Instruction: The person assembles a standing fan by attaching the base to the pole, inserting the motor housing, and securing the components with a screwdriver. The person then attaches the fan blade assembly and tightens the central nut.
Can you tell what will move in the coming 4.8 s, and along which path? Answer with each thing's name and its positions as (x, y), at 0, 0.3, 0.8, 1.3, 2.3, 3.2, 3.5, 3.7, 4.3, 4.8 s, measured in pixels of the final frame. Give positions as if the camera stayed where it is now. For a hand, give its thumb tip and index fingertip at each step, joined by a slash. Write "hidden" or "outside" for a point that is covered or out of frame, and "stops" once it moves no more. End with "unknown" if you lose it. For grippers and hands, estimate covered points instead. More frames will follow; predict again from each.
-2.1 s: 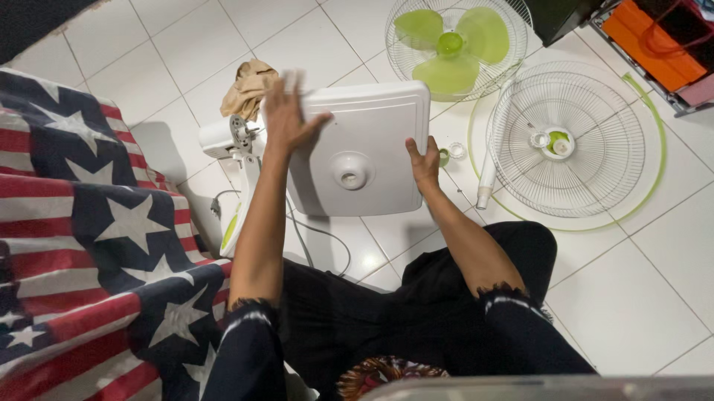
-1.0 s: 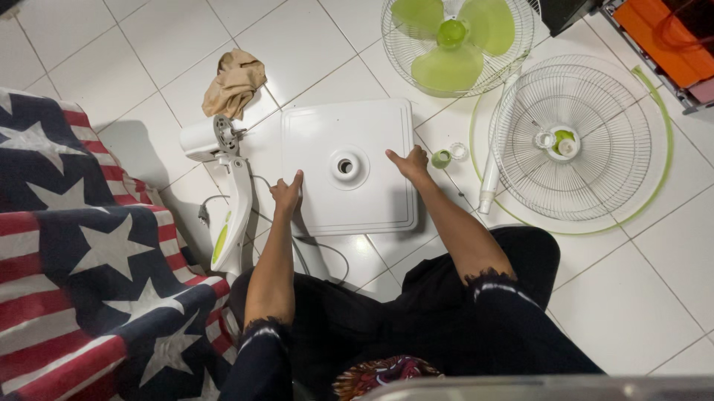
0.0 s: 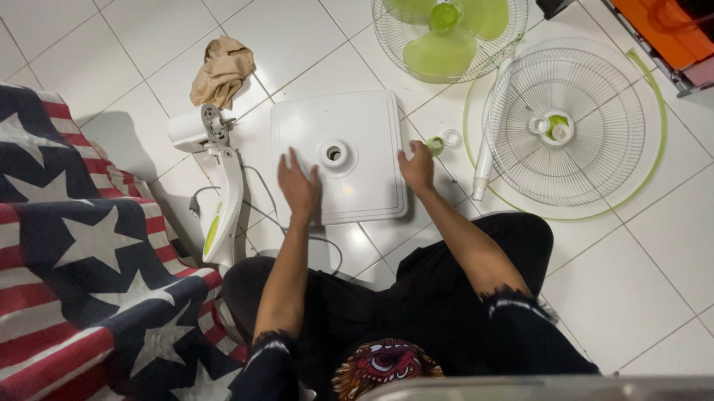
white telescopic fan pole: (492, 129) (493, 122) (492, 134) (482, 141) (455, 168) (381, 183) (392, 179) (418, 177) (414, 187) (402, 179)
left hand: (316, 169)/(289, 150) (359, 187)/(337, 157) (357, 198)/(327, 164) (356, 200)/(326, 166) (398, 188)/(387, 161) (298, 159)/(285, 149) (320, 169)/(285, 164) (323, 168)/(301, 171) (357, 194)/(376, 200) (350, 198)/(352, 203)
right hand: (399, 152)/(412, 144) (452, 182)/(467, 175) (467, 189)/(494, 192) (457, 191)/(452, 196) (445, 234)/(429, 229) (486, 234)/(471, 228) (511, 209)/(501, 210) (524, 209)/(518, 189) (444, 226)/(457, 198) (454, 203)/(448, 174)

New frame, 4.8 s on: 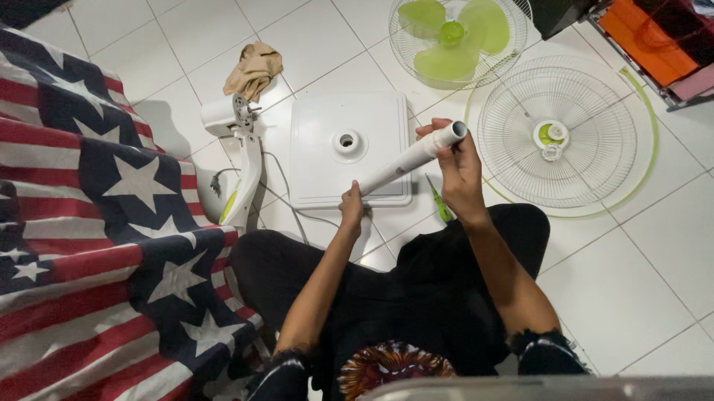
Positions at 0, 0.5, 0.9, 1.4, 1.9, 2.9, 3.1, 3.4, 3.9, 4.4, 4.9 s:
white telescopic fan pole: (402, 166) (389, 175) (389, 176) (385, 118) (385, 159) (397, 160) (399, 161) (390, 183) (395, 158) (380, 179) (384, 162)
left hand: (354, 184)/(355, 192) (403, 185)/(393, 163) (404, 190)/(400, 176) (367, 179)/(339, 157) (401, 161)/(392, 147) (409, 165)/(395, 157) (413, 170)/(403, 161) (399, 197)/(397, 194) (408, 167)/(390, 155) (381, 190)/(390, 186) (348, 141)/(355, 124)
right hand: (439, 145)/(435, 124) (373, 153)/(401, 136) (376, 137)/(390, 118) (407, 79)/(402, 62) (379, 106)/(387, 123) (416, 66)/(411, 92) (416, 62)/(417, 92) (411, 75)/(429, 107) (444, 38)/(433, 69) (387, 123)/(375, 98) (362, 150)/(373, 128)

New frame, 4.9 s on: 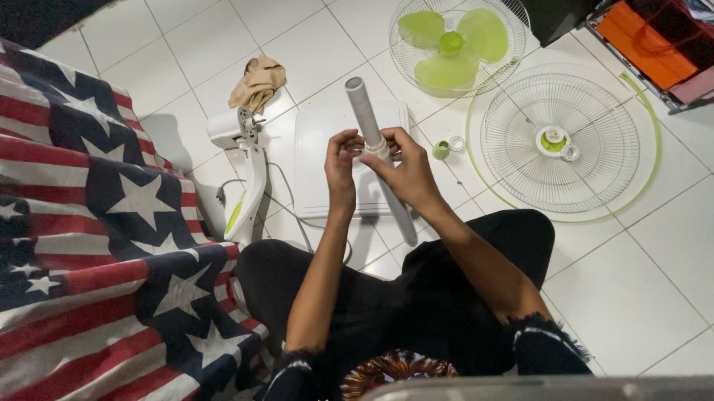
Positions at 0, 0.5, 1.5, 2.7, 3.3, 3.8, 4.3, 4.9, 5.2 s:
white telescopic fan pole: (384, 169) (380, 179) (380, 185) (387, 189) (386, 200) (388, 216) (382, 201) (383, 225) (381, 210)
left hand: (348, 150)/(355, 133) (354, 135)/(376, 135) (376, 140)/(383, 137) (383, 168)/(382, 153) (366, 130)/(374, 134) (355, 141)/(376, 151) (344, 83)/(366, 100) (352, 111)/(376, 130) (348, 103)/(371, 110)
right hand: (362, 158)/(373, 137) (359, 163)/(371, 146) (360, 176)/(361, 159) (365, 186)/(361, 153) (363, 193)/(357, 150) (373, 212)/(360, 194) (353, 184)/(359, 167) (362, 215)/(360, 201) (349, 191)/(351, 173)

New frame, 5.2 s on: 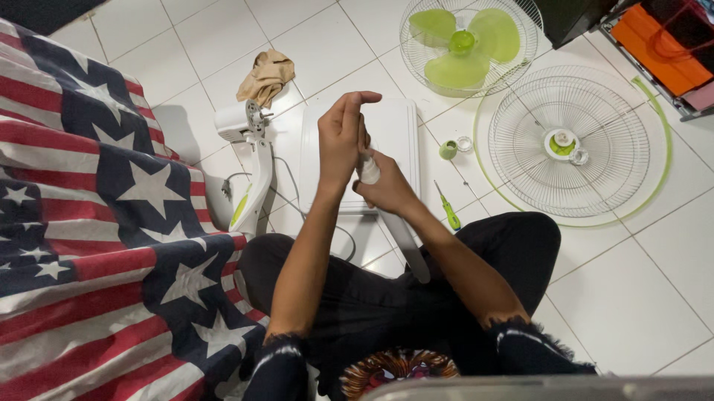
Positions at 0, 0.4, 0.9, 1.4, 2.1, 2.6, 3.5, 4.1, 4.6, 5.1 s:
white telescopic fan pole: (387, 206) (389, 216) (385, 212) (389, 207) (397, 124) (366, 97) (343, 102) stops
left hand: (358, 97)/(381, 105) (357, 112)/(387, 124) (369, 103)/(389, 107) (331, 97)/(367, 78) (348, 182)/(331, 164) (357, 209)/(339, 181) stops
right hand: (356, 186)/(358, 168) (360, 198)/(361, 185) (352, 172)/(358, 152) (361, 188)/(365, 174) (390, 85)/(403, 80) (360, 55)/(372, 50) (318, 69)/(334, 71) (327, 78)/(331, 73) (320, 89)/(330, 80) (322, 86)/(327, 91)

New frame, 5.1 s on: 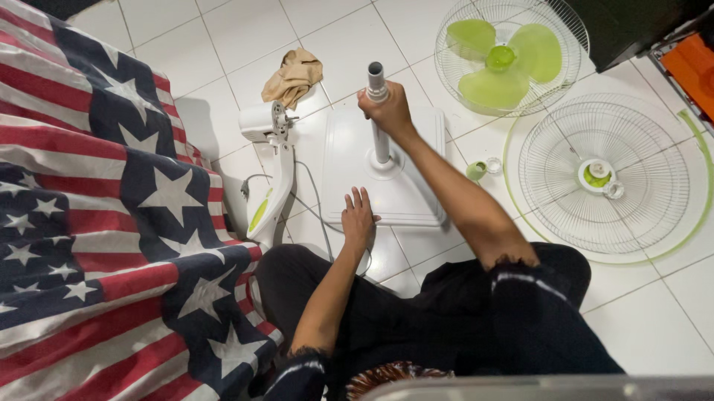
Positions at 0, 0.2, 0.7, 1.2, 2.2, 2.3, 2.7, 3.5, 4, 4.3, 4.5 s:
left hand: (379, 217)/(360, 189) (379, 217)/(360, 189) (381, 218)/(362, 188) (380, 217)/(362, 189) (383, 219)/(363, 190) (382, 220)/(363, 190) (395, 164)/(365, 131) (386, 207)/(366, 160) stops
right hand: (359, 99)/(364, 103) (361, 92)/(369, 101) (353, 116)/(359, 113) (365, 87)/(373, 100) (368, 84)/(370, 92) (362, 83)/(368, 91) (360, 117)/(350, 90) (374, 87)/(378, 100) (369, 140)/(360, 103) (363, 122)/(368, 123) (364, 119)/(370, 120)

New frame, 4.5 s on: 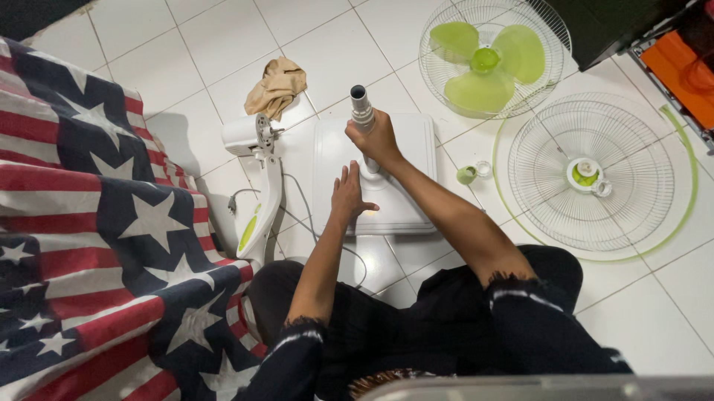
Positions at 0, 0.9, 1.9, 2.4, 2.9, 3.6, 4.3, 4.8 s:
white square fan base: (374, 173) (374, 173) (375, 175) (379, 180) (383, 185) (376, 217) (373, 186) (371, 171)
white telescopic fan pole: (366, 136) (364, 125) (359, 124) (358, 83) (358, 54) (357, 80) (353, 86) (359, 84)
left hand: (377, 211)/(353, 164) (346, 193)/(303, 188) (334, 200)/(303, 203) (325, 195)/(296, 195) (316, 189)/(302, 178) (297, 201)/(292, 219) (329, 136)/(322, 127) (385, 147)/(384, 119)
right hand: (349, 126)/(355, 127) (421, 185)/(438, 175) (416, 201)/(439, 202) (422, 195)/(447, 193) (434, 180)/(458, 176) (449, 200)/(444, 189) (448, 140)/(447, 164) (464, 122)/(450, 135)

